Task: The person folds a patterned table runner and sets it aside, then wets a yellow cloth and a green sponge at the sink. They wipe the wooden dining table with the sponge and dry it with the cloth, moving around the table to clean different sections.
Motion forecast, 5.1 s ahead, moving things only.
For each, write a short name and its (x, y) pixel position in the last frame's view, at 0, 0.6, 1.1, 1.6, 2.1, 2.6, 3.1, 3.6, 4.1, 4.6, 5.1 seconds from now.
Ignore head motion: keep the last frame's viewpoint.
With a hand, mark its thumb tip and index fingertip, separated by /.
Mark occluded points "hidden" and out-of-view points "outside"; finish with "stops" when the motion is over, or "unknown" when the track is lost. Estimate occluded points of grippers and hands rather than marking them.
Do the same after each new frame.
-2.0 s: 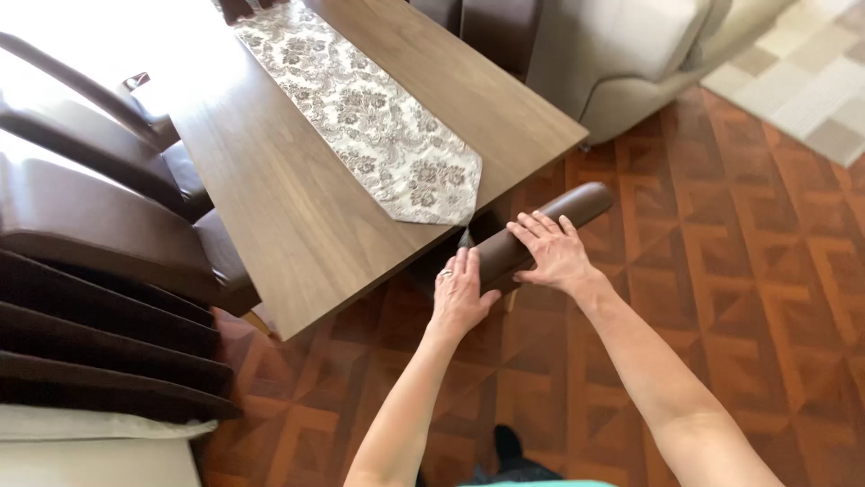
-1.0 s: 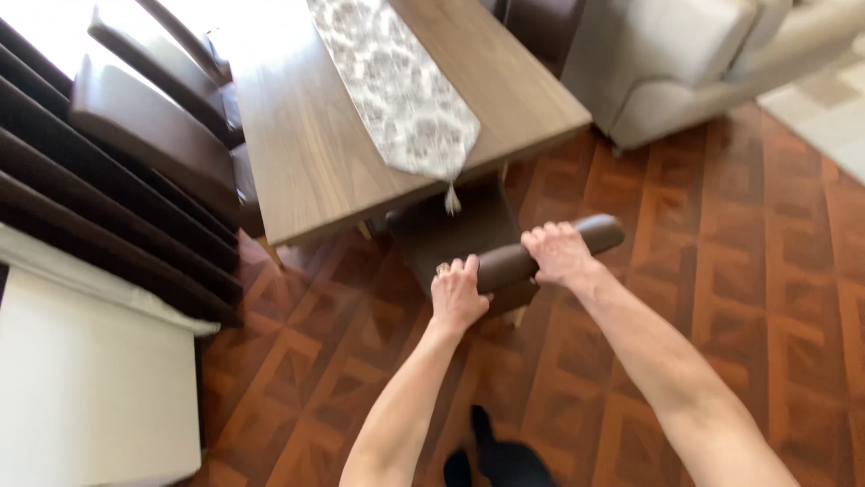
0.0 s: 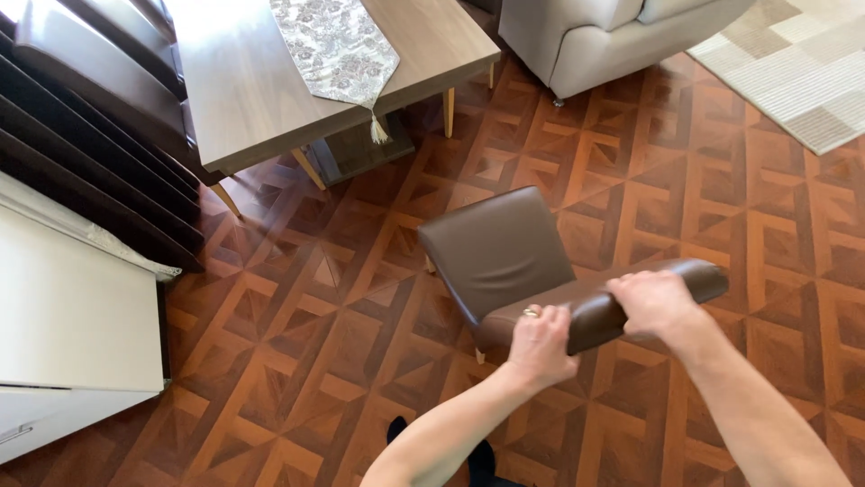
brown leather dining chair: (534, 298) (550, 294) (584, 319) (584, 319) (584, 319) hidden hidden hidden hidden hidden hidden
patterned table runner: (331, 38) (331, 38) (331, 38) (331, 38) (327, 34) (332, 43) (316, 17) outside (304, 1) outside outside
left hand: (574, 358)/(563, 328) (589, 386)/(580, 317) (441, 224)/(437, 217) (345, 153)/(344, 153) (347, 90)/(334, 89) (331, 89)/(312, 91) (315, 18)/(315, 43) outside (292, 13)/outside (303, 10)/outside outside
right hand: (632, 324)/(620, 298) (577, 294)/(593, 300) (427, 198)/(429, 197) (359, 145)/(357, 122) (363, 88)/(368, 77) (384, 68)/(393, 61) (336, 5)/(350, 22) outside outside outside outside

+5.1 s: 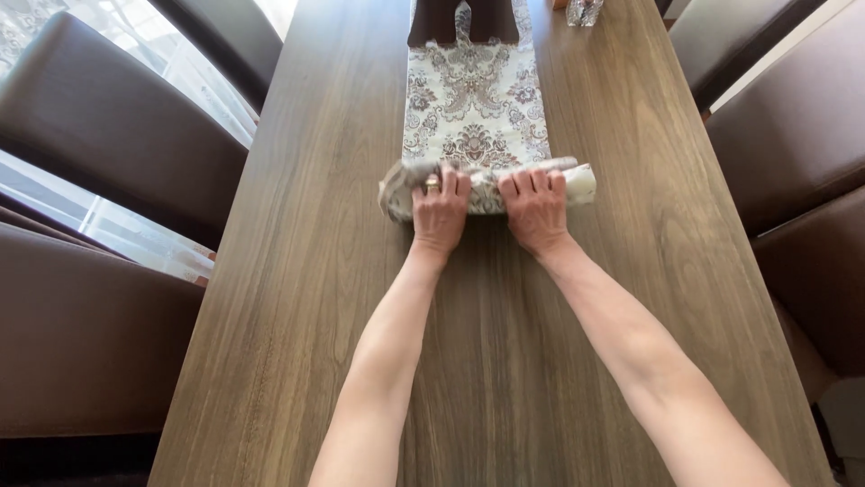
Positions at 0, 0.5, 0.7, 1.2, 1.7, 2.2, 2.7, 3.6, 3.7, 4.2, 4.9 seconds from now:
patterned table runner: (477, 142) (472, 147) (471, 146) (471, 150) (473, 122) (460, 84) (465, 107) (465, 107) (465, 107) hidden hidden
left hand: (456, 177)/(457, 181) (476, 248)/(473, 253) (464, 229)/(448, 215) (436, 187)/(409, 206) (429, 183)/(419, 177) (399, 146)/(353, 110) (473, 206)/(472, 188) outside outside outside outside
right hand: (513, 189)/(509, 184) (481, 248)/(493, 245) (494, 226)/(504, 224) (512, 182)/(523, 185) (534, 173)/(544, 173) (548, 143)/(573, 115) (494, 195)/(493, 179) outside outside outside outside

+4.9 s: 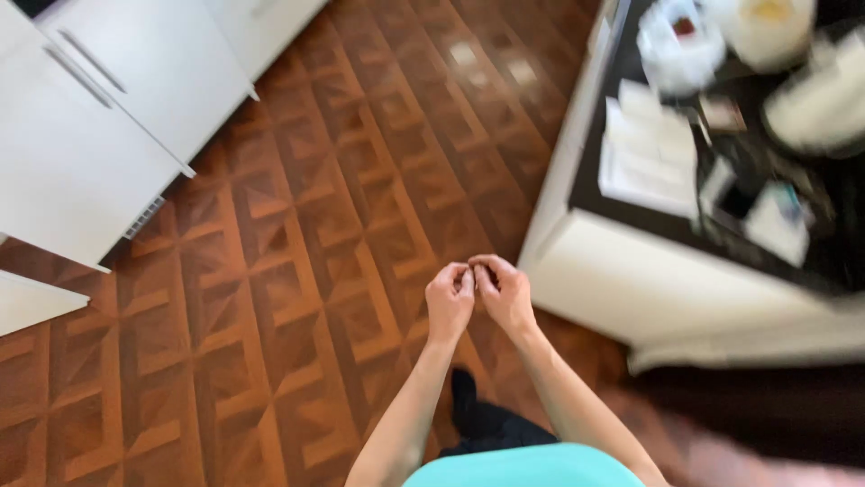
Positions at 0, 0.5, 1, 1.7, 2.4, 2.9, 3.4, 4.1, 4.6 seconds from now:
left hand: (468, 273)/(474, 272) (424, 69)/(429, 72) outside outside outside outside outside outside outside
right hand: (479, 268)/(469, 262) (432, 66)/(424, 64) outside outside outside outside outside outside outside

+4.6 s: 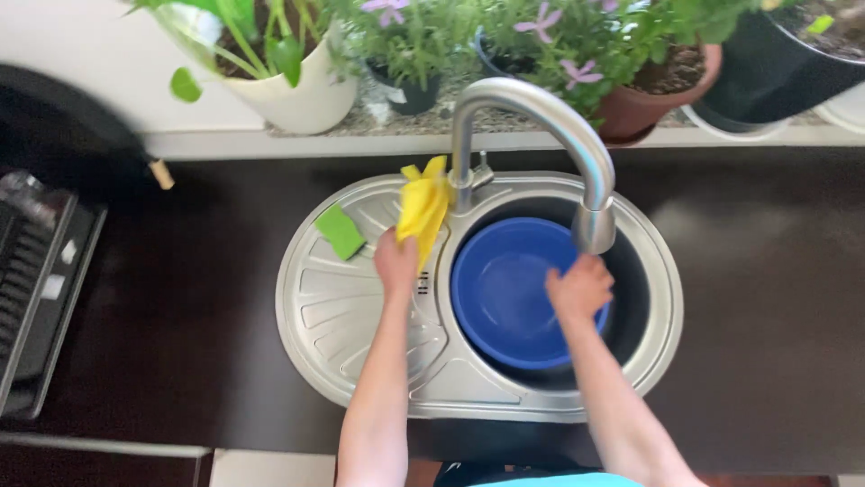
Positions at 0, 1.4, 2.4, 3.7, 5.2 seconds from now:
yellow cloth: (423, 210) (342, 364) (248, 371) (443, 187) (445, 188)
green sponge: (341, 231) hidden (335, 230) (573, 261) (565, 269)
blue plastic bowl: (527, 292) (474, 321) (335, 349) stops
left hand: (410, 239)/(398, 231) (309, 358)/(286, 325) (186, 358)/(193, 369) (498, 153)/(497, 157) (493, 162)/(490, 148)
right hand: (553, 274)/(585, 260) (540, 322)/(548, 297) (349, 237)/(364, 227) (576, 244)/(554, 242) (571, 250)/(561, 251)

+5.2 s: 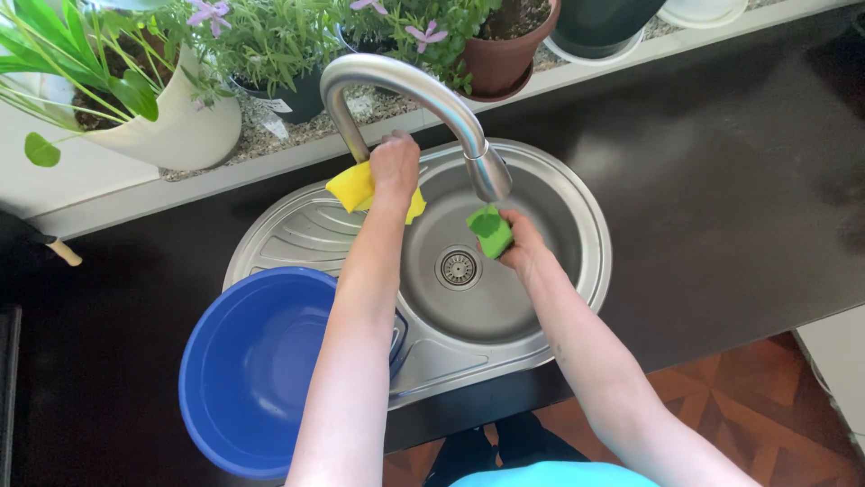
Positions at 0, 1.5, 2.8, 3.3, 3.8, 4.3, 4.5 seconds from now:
yellow cloth: (362, 188) (429, 205) (370, 201) (367, 203) (367, 205) (371, 203) (374, 206)
left hand: (401, 151)/(395, 138) (431, 163)/(422, 151) (430, 174)/(422, 150) (412, 177)/(407, 147) (416, 177)/(413, 148) (414, 173)/(409, 139) (415, 174)/(409, 142)
right hand: (496, 211)/(489, 215) (501, 217)/(492, 215) (507, 188)/(487, 211) (481, 207)/(488, 202) (479, 223)/(489, 206) (508, 195)/(493, 218) (490, 214)/(489, 210)

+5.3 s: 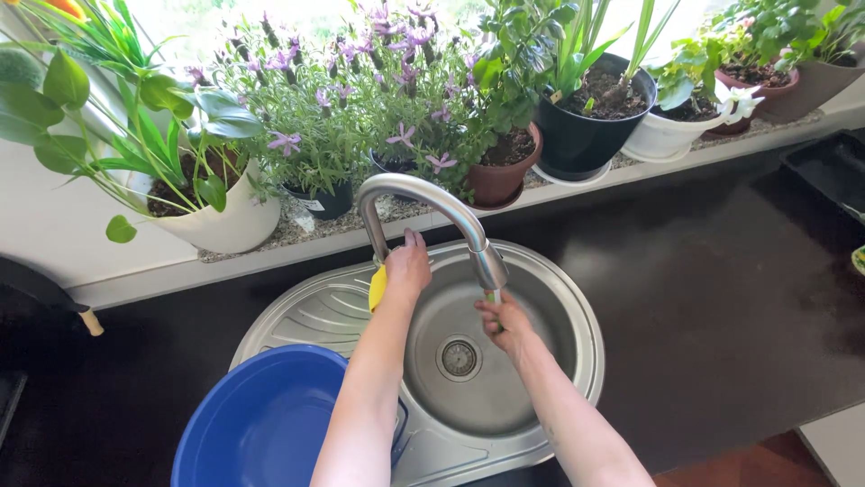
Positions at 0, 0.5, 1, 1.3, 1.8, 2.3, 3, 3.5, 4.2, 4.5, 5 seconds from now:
yellow cloth: (378, 285) (377, 284) (377, 285) (376, 285) (377, 283) (371, 298) (438, 337) (396, 348) outside outside hidden
green sponge: (496, 319) (487, 315) (492, 320) (489, 319) (484, 316) hidden hidden (483, 318) outside outside hidden
metal faucet lever: (407, 242) (405, 241) (405, 240) (404, 239) (406, 239) (397, 246) (392, 255) (392, 255) hidden hidden hidden
left hand: (420, 262)/(414, 235) (418, 259)/(412, 232) (417, 260)/(412, 232) (416, 262)/(412, 232) (415, 261)/(412, 233) (408, 270)/(407, 247) (440, 321)/(422, 314) (386, 348)/(371, 335) outside/(604, 464) outside unknown
right hand: (479, 302)/(486, 293) (476, 298)/(484, 290) (479, 303)/(488, 293) (486, 285)/(479, 292) (479, 293)/(483, 299) (481, 286)/(478, 300) (481, 303)/(484, 313) (467, 336)/(491, 301) outside/(730, 484) outside unknown

